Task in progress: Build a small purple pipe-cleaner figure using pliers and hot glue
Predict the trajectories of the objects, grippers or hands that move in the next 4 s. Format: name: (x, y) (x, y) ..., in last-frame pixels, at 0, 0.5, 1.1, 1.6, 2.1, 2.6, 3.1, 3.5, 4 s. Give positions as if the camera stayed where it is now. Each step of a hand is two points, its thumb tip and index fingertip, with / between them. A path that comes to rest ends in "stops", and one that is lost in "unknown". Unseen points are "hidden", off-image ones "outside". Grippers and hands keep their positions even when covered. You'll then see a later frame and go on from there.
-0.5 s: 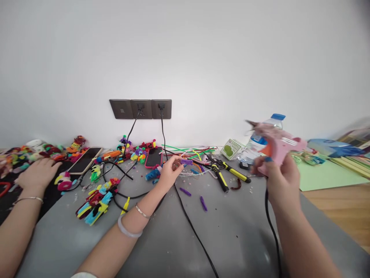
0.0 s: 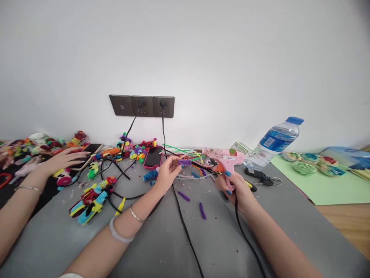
pink hot glue gun: (226, 158) (212, 169) (211, 167) (211, 166) (213, 166) (214, 166) (215, 165) (215, 165) (252, 157)
right hand: (225, 169)/(228, 190) (218, 178)/(220, 195) (215, 176)/(217, 189) (215, 176)/(211, 184) (215, 176)/(216, 187) (216, 175)/(221, 189) (216, 175)/(222, 189) (215, 175)/(220, 188) (253, 167)/(247, 182)

